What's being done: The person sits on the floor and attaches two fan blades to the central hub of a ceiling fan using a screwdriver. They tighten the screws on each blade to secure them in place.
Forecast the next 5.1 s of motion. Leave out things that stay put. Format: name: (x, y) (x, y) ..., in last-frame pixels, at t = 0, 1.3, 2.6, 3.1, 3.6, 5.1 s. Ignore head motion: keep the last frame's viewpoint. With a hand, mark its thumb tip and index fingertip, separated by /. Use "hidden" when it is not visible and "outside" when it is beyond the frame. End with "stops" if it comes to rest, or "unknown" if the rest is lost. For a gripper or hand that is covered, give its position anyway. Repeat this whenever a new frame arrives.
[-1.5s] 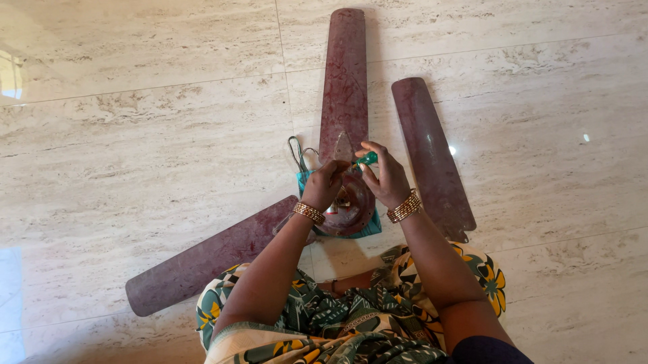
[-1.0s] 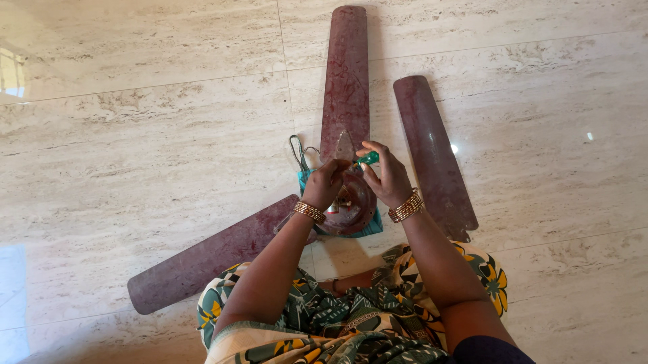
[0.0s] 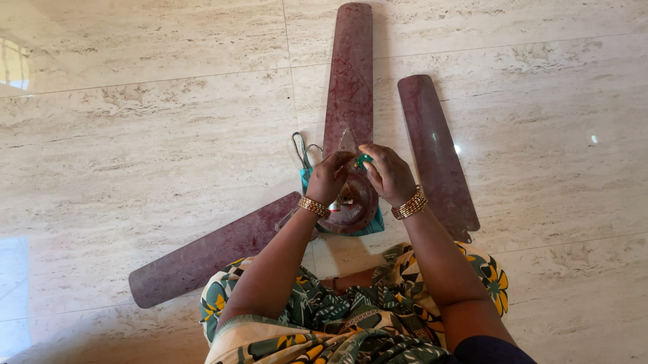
left hand: (345, 169)/(351, 155) (345, 177)/(350, 169) (353, 174)/(356, 155) stops
right hand: (366, 162)/(363, 143) (376, 155)/(372, 137) (349, 169)/(365, 156) (353, 172)/(352, 155) (352, 169)/(357, 151) (351, 166)/(357, 147)

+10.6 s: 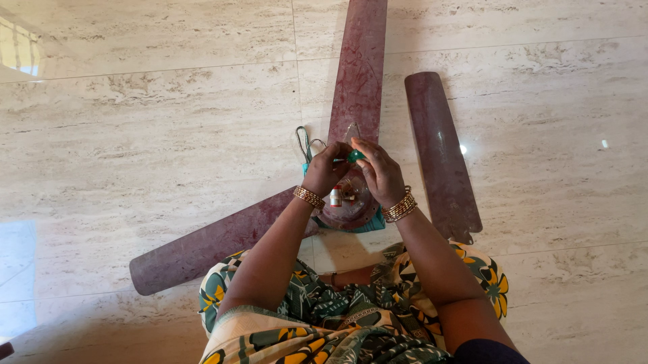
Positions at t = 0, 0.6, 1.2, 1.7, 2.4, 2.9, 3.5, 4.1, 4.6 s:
right hand: (358, 159)/(356, 138) (360, 160)/(349, 143) (358, 161)/(348, 145) (358, 163)/(348, 146) (358, 163)/(348, 146) (356, 164)/(347, 148) (355, 163)/(347, 147) (359, 160)/(353, 145) (348, 169)/(352, 149)

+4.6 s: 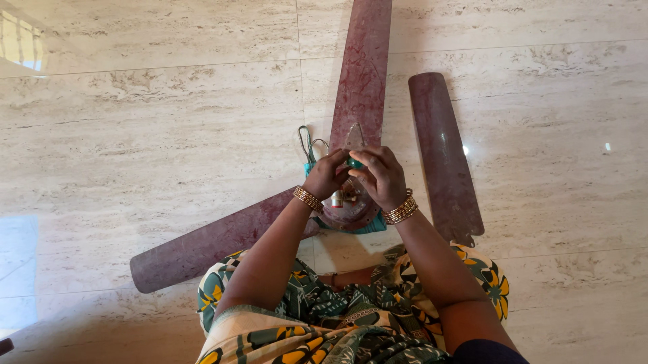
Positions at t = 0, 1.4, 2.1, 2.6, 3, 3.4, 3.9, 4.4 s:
right hand: (348, 170)/(353, 150) (362, 162)/(353, 146) (359, 165)/(349, 153) (366, 161)/(357, 148) (358, 163)/(349, 153) (362, 162)/(358, 150) stops

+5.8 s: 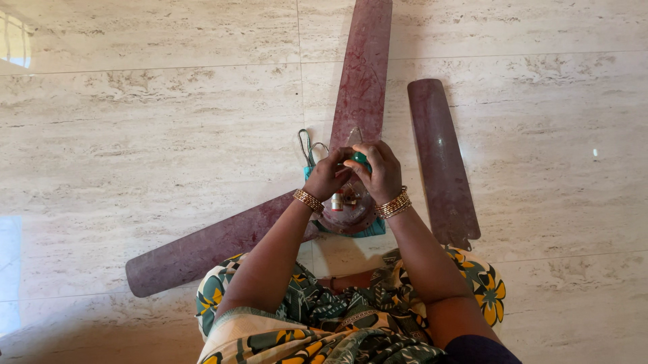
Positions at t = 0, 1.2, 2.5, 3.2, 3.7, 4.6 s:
right hand: (345, 160)/(354, 141) (353, 160)/(360, 144) (353, 157)/(361, 142) (353, 158)/(361, 144) (355, 158)/(357, 138) (359, 156)/(354, 137)

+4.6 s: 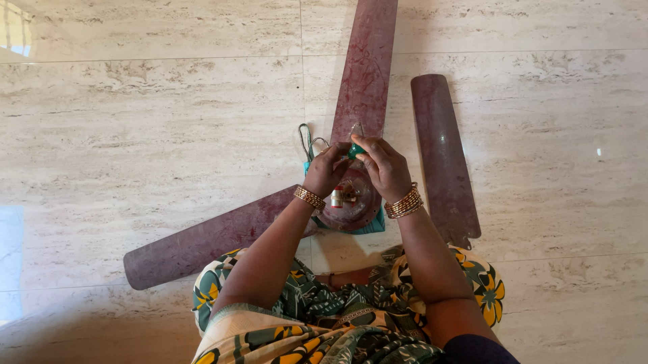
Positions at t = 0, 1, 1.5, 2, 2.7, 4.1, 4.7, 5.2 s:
right hand: (359, 154)/(354, 134) (358, 155)/(354, 135) (359, 155)/(353, 135) (352, 155)/(354, 135) (350, 151)/(355, 136) (352, 158)/(346, 137) (346, 155)/(354, 136) (345, 158)/(365, 144)

